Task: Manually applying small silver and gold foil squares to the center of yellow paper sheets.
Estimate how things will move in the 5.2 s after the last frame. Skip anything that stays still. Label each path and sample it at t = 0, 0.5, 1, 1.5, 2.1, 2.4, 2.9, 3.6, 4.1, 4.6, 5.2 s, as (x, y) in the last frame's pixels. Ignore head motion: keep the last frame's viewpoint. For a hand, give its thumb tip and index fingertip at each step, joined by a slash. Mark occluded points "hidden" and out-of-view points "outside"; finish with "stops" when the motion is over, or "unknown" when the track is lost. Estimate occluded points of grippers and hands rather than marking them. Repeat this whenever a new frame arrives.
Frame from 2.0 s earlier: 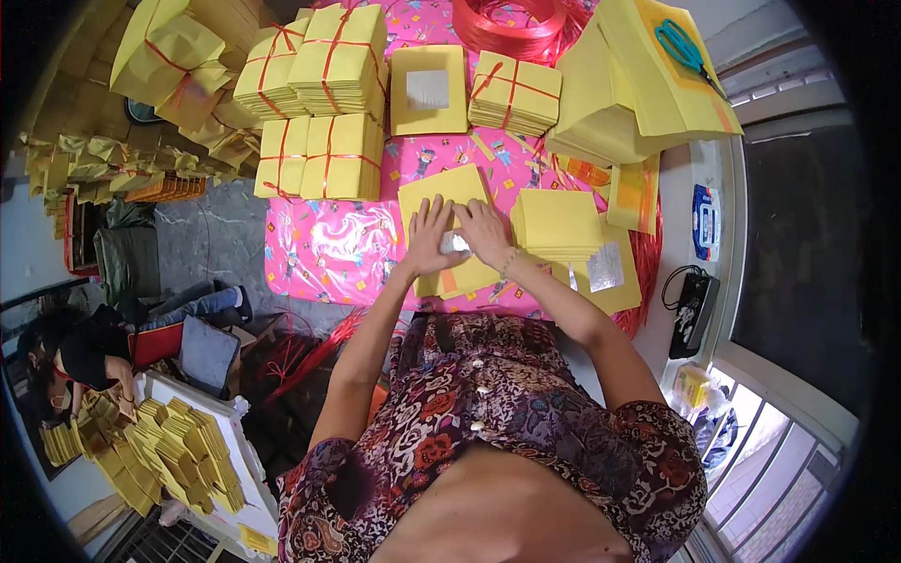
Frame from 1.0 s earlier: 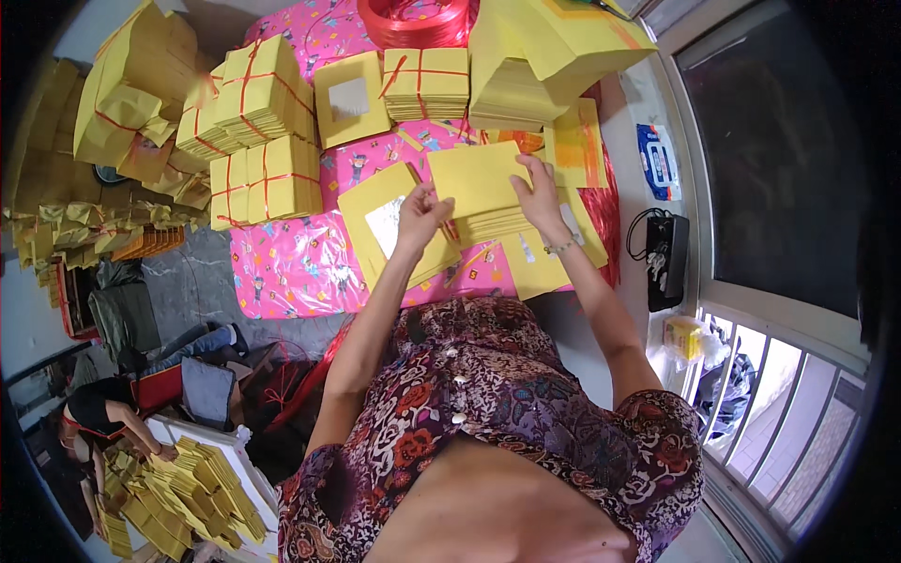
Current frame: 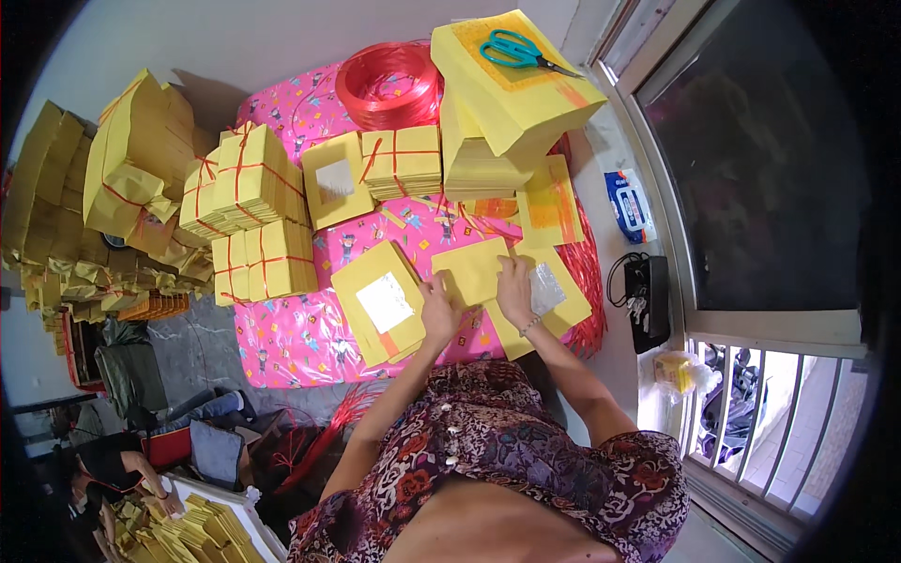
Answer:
teal scissors: (521, 53) (521, 53) (521, 53) (521, 53) (521, 50) (540, 56) (542, 51) (507, 10) (370, 229) (392, 284) (421, 204)
stack of yellow sheets with gold foil: (515, 79) (515, 79) (515, 79) (515, 79) (508, 73) (516, 73) (512, 66) (479, 56) (346, 279) (370, 315) (378, 313)
left hand: (453, 299)/(442, 274) (482, 306)/(483, 278) (487, 292)/(482, 273) (481, 242)/(477, 223) (472, 124)/(476, 142) (472, 102)/(481, 129) (501, 40)/(505, 63) (458, 59)/(450, 58) (354, 295)/(340, 274) (382, 336)/(369, 313) (388, 340)/(382, 321)
right hand: (501, 275)/(503, 256) (501, 270)/(502, 252) (521, 237)/(522, 231) (572, 66)/(575, 58) (555, 64)/(564, 65) (563, 70)/(560, 84) (566, 72)/(562, 87) (546, 40)/(539, 44) (412, 240)/(419, 236) (429, 299)/(434, 293) (472, 215)/(471, 223)

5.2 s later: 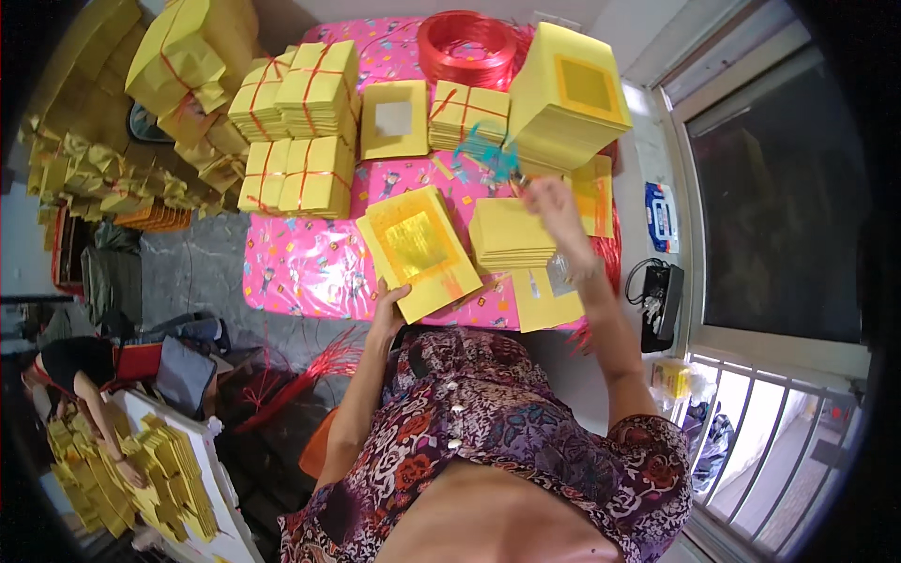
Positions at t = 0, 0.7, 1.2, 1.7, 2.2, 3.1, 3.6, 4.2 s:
teal scissors: (493, 155) (584, 80) stops
left hand: (410, 286)/(406, 267) (411, 282)/(401, 268) (411, 283)/(403, 269) (412, 291)/(392, 269) (437, 307)/(432, 298) (433, 297)/(428, 297) (437, 287)/(430, 252) (442, 273)/(425, 233)
right hand: (535, 181)/(530, 189) (607, 99)/(615, 108) (470, 272)/(468, 257) (471, 298)/(461, 281) (465, 290)/(470, 282) (457, 281)/(464, 273) (419, 207)/(427, 202) (404, 211)/(403, 201)

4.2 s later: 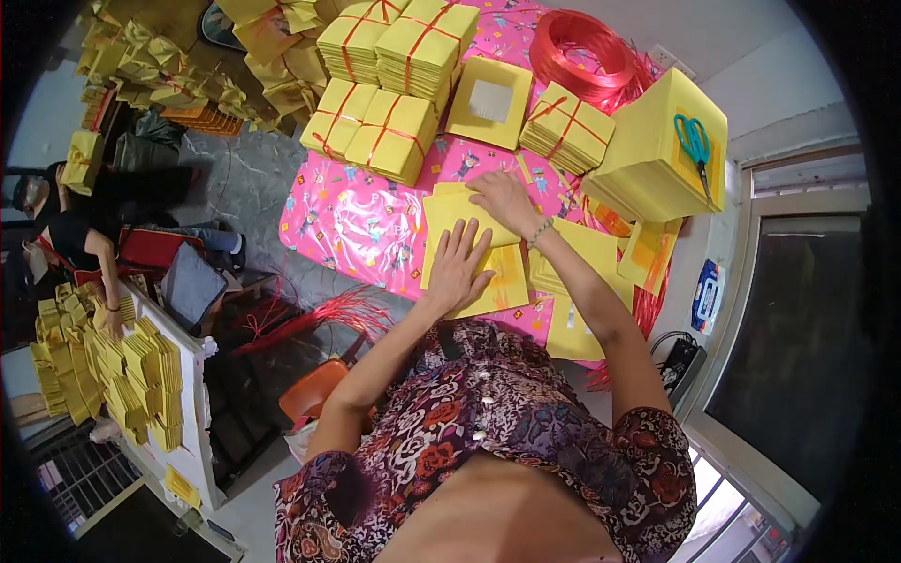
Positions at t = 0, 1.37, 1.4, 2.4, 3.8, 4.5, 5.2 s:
folded yellow paper with gold foil: (470, 220) (470, 222) (470, 222) (473, 215) (471, 216) (475, 211) (379, 227)
left hand: (491, 273)/(488, 230) (493, 276)/(487, 232) (493, 276)/(486, 232) (493, 274)/(480, 228) (485, 282)/(478, 237) (437, 230)/(416, 219) (361, 256)/(354, 248)
right hand: (473, 199)/(475, 188) (469, 204)/(463, 195) (468, 204)/(463, 195) (489, 244)/(497, 237) (483, 248)/(494, 236) (488, 246)/(490, 234) (501, 292)/(501, 274)

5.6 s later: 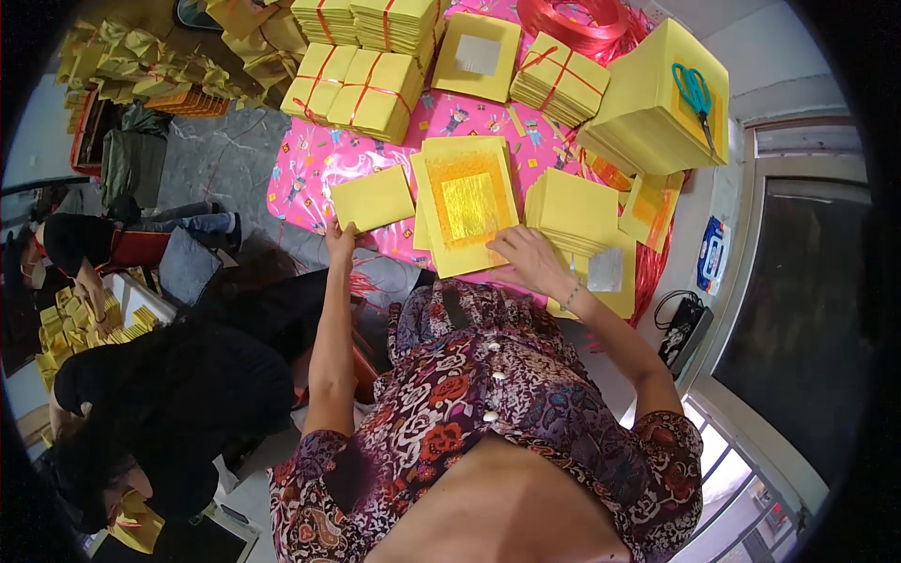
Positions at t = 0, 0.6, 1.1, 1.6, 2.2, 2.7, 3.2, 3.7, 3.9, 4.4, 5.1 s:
folded yellow paper with gold foil: hidden hidden hidden hidden (466, 195) (461, 176) stops
left hand: (352, 220)/(342, 212) (476, 270)/(471, 254) (471, 257)/(465, 254) (470, 253)/(466, 252) (479, 254)/(491, 226) (490, 229)/(481, 186) (488, 227)/(480, 183) (490, 229)/(479, 185) (491, 230)/(480, 184) (491, 233)/(479, 185) (477, 234)/(459, 185)
right hand: (497, 271)/(494, 247) (504, 264)/(501, 252) (498, 252)/(503, 245) (495, 249)/(501, 245) (485, 173)/(490, 170) (470, 149)/(476, 141) (465, 156)/(462, 145) (463, 158)/(462, 147) (464, 157)/(462, 144) (489, 201)/(494, 196) (480, 201)/(490, 194)

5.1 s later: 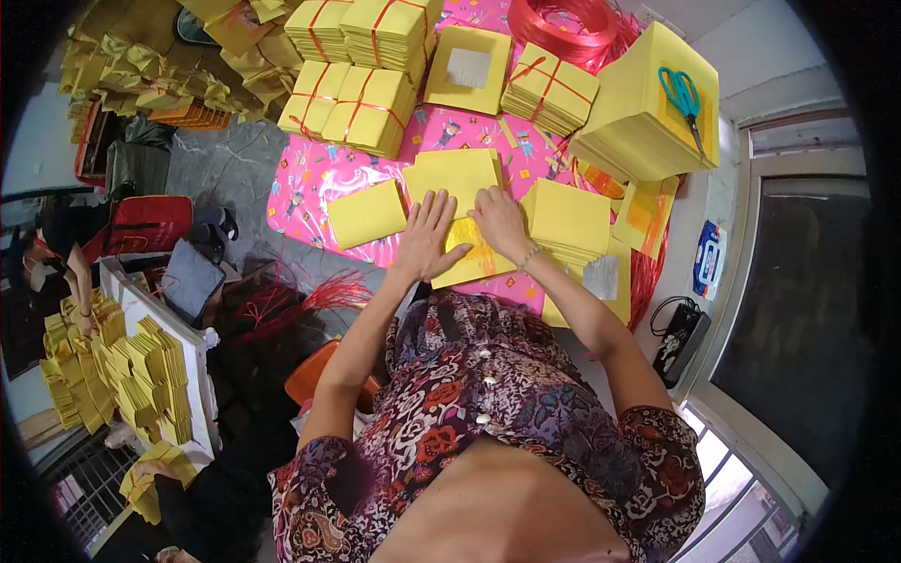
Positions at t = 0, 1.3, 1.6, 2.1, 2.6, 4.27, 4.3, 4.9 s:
folded yellow paper with gold foil: (453, 184) (401, 179) (361, 216) stops
folded yellow paper with gold foil: hidden hidden hidden hidden hidden (464, 239) (464, 234) (452, 189)
left hand: (469, 246)/(450, 198) (376, 208)/(365, 199) (345, 241)/(337, 233) (352, 234)/(342, 229) (350, 237)/(331, 231) (459, 260)/(451, 235) (457, 258)/(449, 230) (477, 235)/(468, 194)
right hand: (472, 214)/(481, 206) (462, 210)/(459, 192) (485, 241)/(483, 227) (490, 260)/(487, 243) (498, 277)/(491, 253) (488, 234)/(494, 230) (487, 226)/(493, 223) (465, 161)/(471, 154)

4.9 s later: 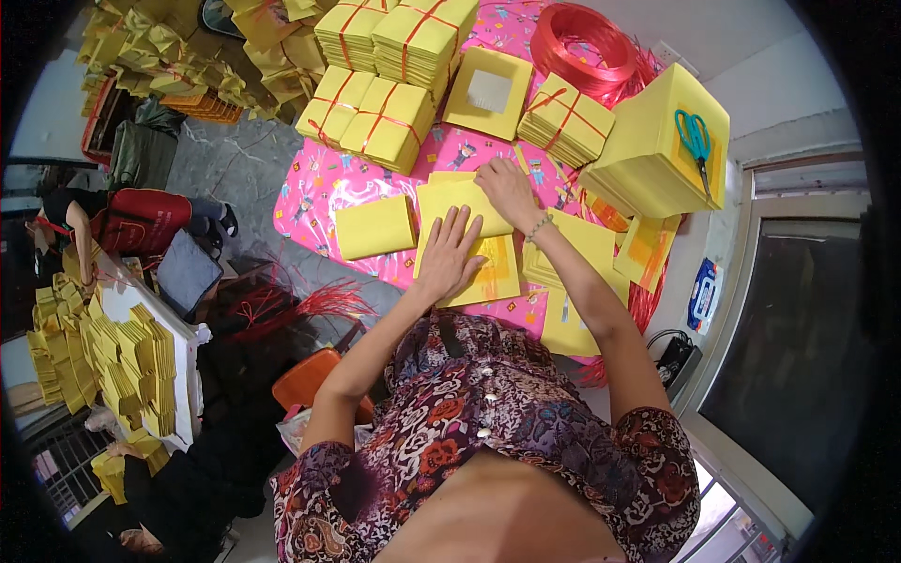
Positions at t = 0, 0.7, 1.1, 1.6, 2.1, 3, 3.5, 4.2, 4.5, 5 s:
folded yellow paper with gold foil: (463, 210) (462, 209) (463, 211) (462, 208) (466, 205) (461, 203) (458, 198) (380, 226) stops
right hand: (478, 182)/(484, 176) (462, 192)/(458, 181) (462, 192)/(458, 182) (476, 203)/(479, 193) (483, 231)/(489, 227) (476, 236)/(477, 217) (476, 230)/(474, 214) (493, 255)/(491, 243) (501, 265)/(499, 252) (510, 300)/(509, 276)

